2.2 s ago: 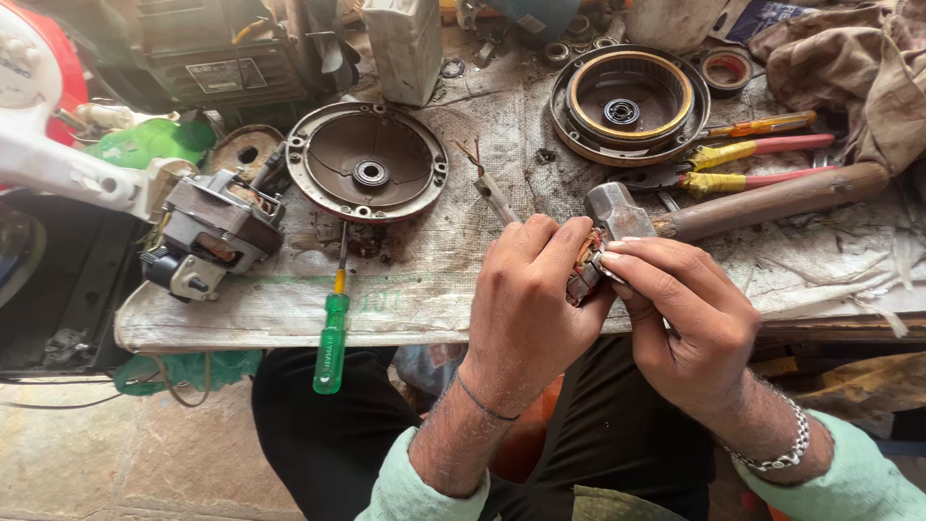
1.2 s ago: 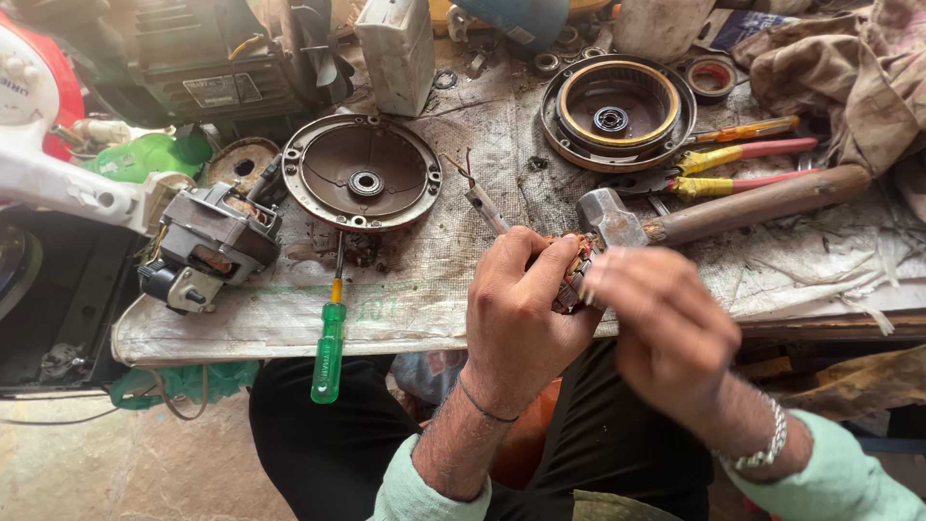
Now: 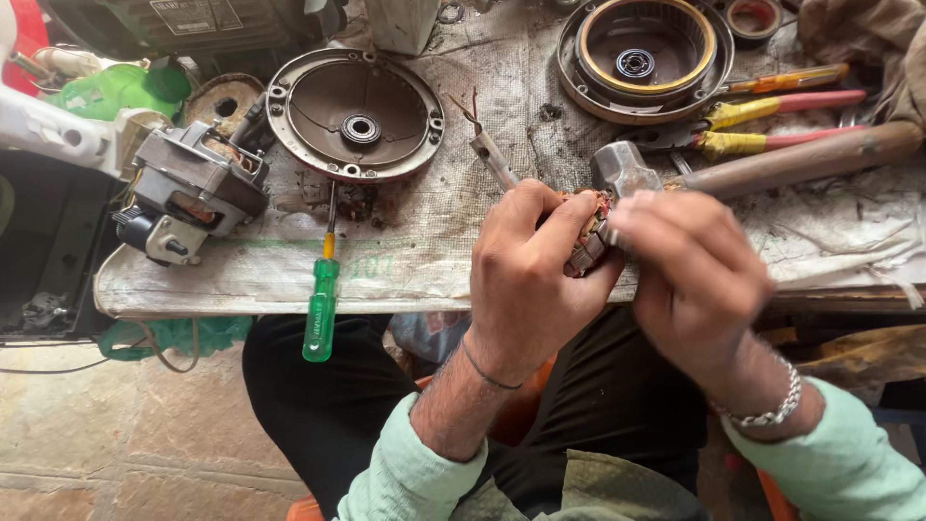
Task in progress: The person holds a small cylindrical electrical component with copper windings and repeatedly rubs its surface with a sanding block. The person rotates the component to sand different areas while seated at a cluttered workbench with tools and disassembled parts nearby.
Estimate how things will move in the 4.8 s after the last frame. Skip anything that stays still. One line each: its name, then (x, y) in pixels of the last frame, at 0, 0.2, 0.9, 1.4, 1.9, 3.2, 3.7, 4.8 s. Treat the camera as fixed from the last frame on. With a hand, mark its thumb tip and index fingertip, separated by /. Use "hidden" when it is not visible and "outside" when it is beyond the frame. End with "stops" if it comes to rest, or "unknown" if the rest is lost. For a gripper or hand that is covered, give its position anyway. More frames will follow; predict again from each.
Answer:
small flat sanding block: (613, 239) (593, 261) (628, 224) (634, 233) (607, 253) (605, 262) (611, 256) (622, 233)
left hand: (607, 250)/(593, 201) (601, 244)/(592, 192) (609, 242)/(602, 180) (612, 239)/(591, 181) (601, 241)/(592, 183) (608, 235)/(599, 182) (606, 243)/(600, 187) (606, 246)/(596, 193)
right hand: (648, 240)/(614, 232) (638, 247)/(605, 236) (645, 215)/(626, 199) (643, 222)/(624, 208) (639, 235)/(617, 222) (641, 246)/(613, 231) (642, 236)/(618, 223) (651, 237)/(621, 214)

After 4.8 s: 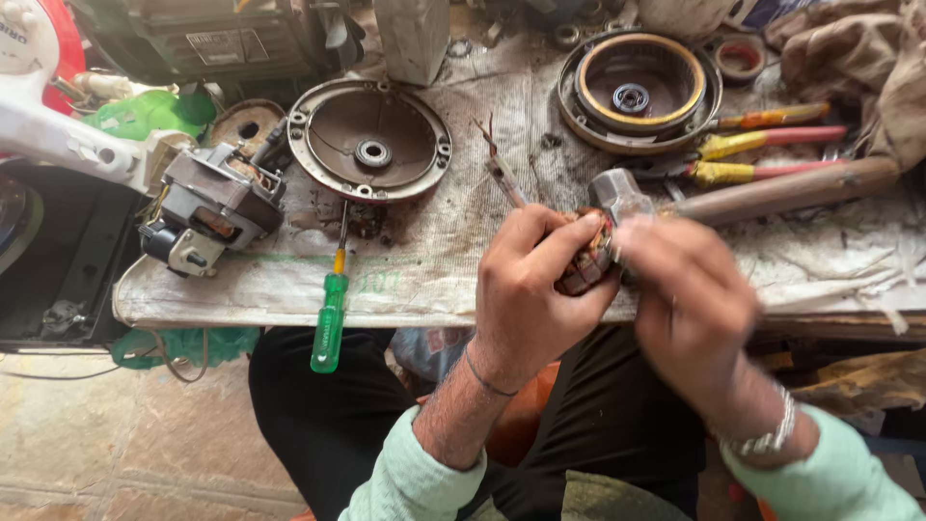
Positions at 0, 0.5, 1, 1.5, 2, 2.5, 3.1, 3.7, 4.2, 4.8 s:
small flat sanding block: (619, 255) (623, 251) (609, 273) (603, 284) (610, 276) (616, 275) (614, 272) (608, 292) (684, 249) (707, 258)
left hand: (604, 268)/(594, 216) (608, 267)/(599, 218) (605, 266)/(597, 215) (607, 263)/(599, 216) (604, 266)/(600, 217) (611, 263)/(606, 217) (610, 264)/(602, 213) (609, 256)/(598, 204) stops
right hand: (646, 260)/(617, 237) (651, 261)/(624, 241) (644, 256)/(616, 242) (638, 262)/(613, 248) (644, 264)/(618, 251) (650, 258)/(622, 244) (650, 274)/(617, 265) (649, 267)/(616, 253) (672, 232)/(666, 225) (674, 236)/(674, 217)

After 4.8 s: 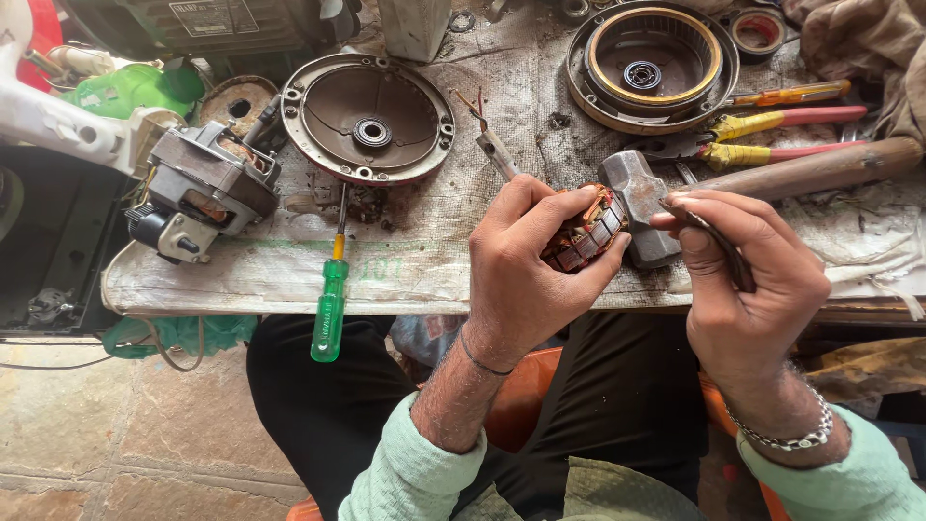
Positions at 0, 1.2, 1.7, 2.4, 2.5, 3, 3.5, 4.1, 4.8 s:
copper-wound motor stator with shaft: (574, 229) (582, 230) (585, 228) (585, 226) (592, 225) (594, 224) (585, 235) stops
small flat sanding block: (718, 245) (641, 243) (631, 250) (627, 251) (633, 247) (647, 229) (616, 264) (613, 266) (619, 256)
left hand: (619, 240)/(593, 190) (614, 245)/(599, 193) (610, 246)/(600, 192) (619, 241)/(611, 184) (622, 246)/(616, 189) (631, 246)/(613, 177) (617, 254)/(612, 195) (618, 247)/(605, 191) (609, 250)/(600, 190)
right hand: (684, 222)/(685, 202) (641, 242)/(631, 226) (647, 249)/(626, 234) (657, 245)/(622, 233) (671, 238)/(636, 219) (654, 215)/(643, 206) (656, 248)/(630, 230) (650, 266)/(621, 253) (654, 269)/(621, 253)

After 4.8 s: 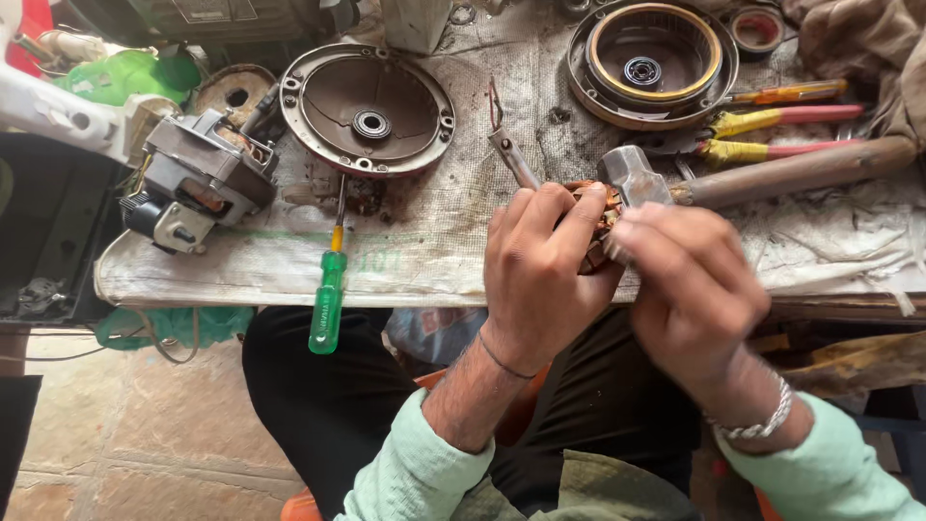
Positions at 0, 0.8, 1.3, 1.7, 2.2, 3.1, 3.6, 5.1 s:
small flat sanding block: (616, 252) (605, 278) (607, 277) (618, 262) (591, 287) (629, 251) (614, 255) (596, 280)
left hand: (607, 245)/(598, 186) (604, 257)/(599, 194) (610, 257)/(605, 195) (613, 254)/(608, 193) (619, 260)/(607, 194) (615, 255)/(606, 193) (609, 242)/(596, 183) (627, 247)/(597, 185)
right hand: (651, 265)/(618, 249) (648, 245)/(626, 237) (652, 254)/(622, 241) (661, 240)/(631, 227) (649, 256)/(619, 246) (658, 243)/(626, 227) (639, 260)/(608, 240) (634, 264)/(607, 254)

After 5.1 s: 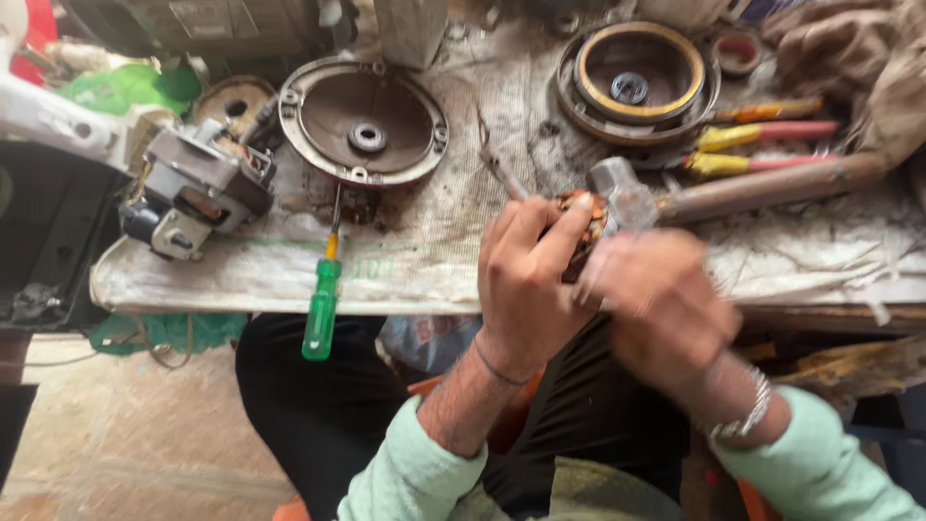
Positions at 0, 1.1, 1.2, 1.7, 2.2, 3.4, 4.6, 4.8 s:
small flat sanding block: (586, 289) (584, 298) (619, 242) (612, 247) (617, 246) (644, 239) (590, 290) (590, 287)
left hand: (615, 257)/(586, 197) (606, 258)/(586, 201) (604, 251)/(584, 199) (600, 253)/(580, 206) (599, 258)/(581, 207) (603, 249)/(570, 199) (592, 260)/(581, 198) (594, 257)/(580, 199)
right hand: (622, 274)/(596, 264) (620, 262)/(598, 256) (633, 247)/(609, 241) (639, 242)/(613, 226) (645, 242)/(617, 220) (629, 232)/(634, 213) (631, 257)/(606, 246) (631, 256)/(606, 244)

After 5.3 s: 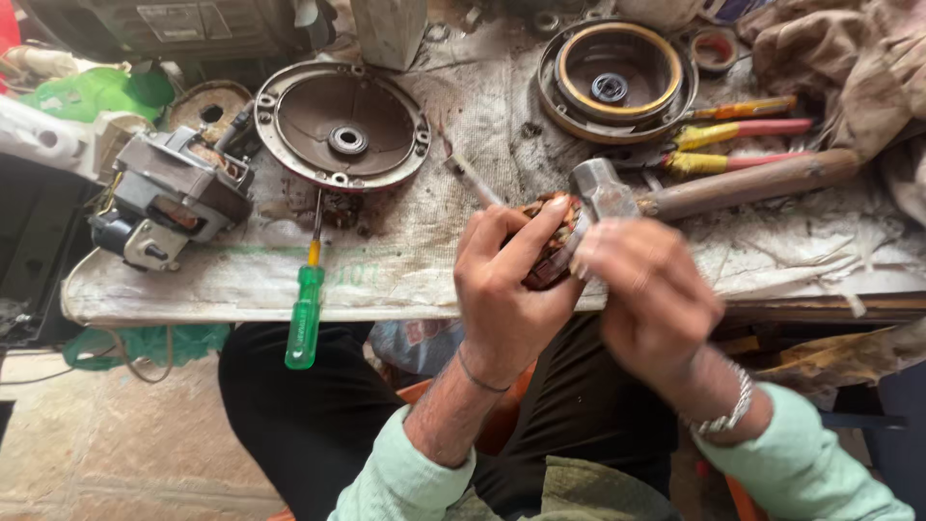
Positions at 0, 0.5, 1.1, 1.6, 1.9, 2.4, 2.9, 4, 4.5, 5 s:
copper-wound motor stator with shaft: (547, 240) (544, 240) (530, 229) (529, 217) (550, 241) (559, 245) (561, 247) (555, 248) (561, 244) (565, 245)
small flat sanding block: (582, 269) (599, 249) (676, 229) (682, 228) (687, 241) (596, 278) (596, 281) (589, 284) (562, 318) (563, 317)
left hand: (574, 256)/(561, 198) (583, 248)/(557, 194) (578, 240)/(543, 185) (584, 235)/(525, 179) (595, 243)/(553, 210) (589, 262)/(564, 212) (589, 261)/(569, 212) (582, 266)/(569, 212) (601, 255)/(565, 213) (588, 264)/(567, 245)
right hand: (609, 251)/(588, 237) (621, 233)/(598, 226) (642, 206)/(644, 193) (651, 209)/(652, 189) (651, 215)/(654, 197) (617, 263)/(596, 246) (627, 260)/(603, 245) (610, 266)/(588, 256) (611, 282)/(583, 273) (598, 282)/(574, 274)

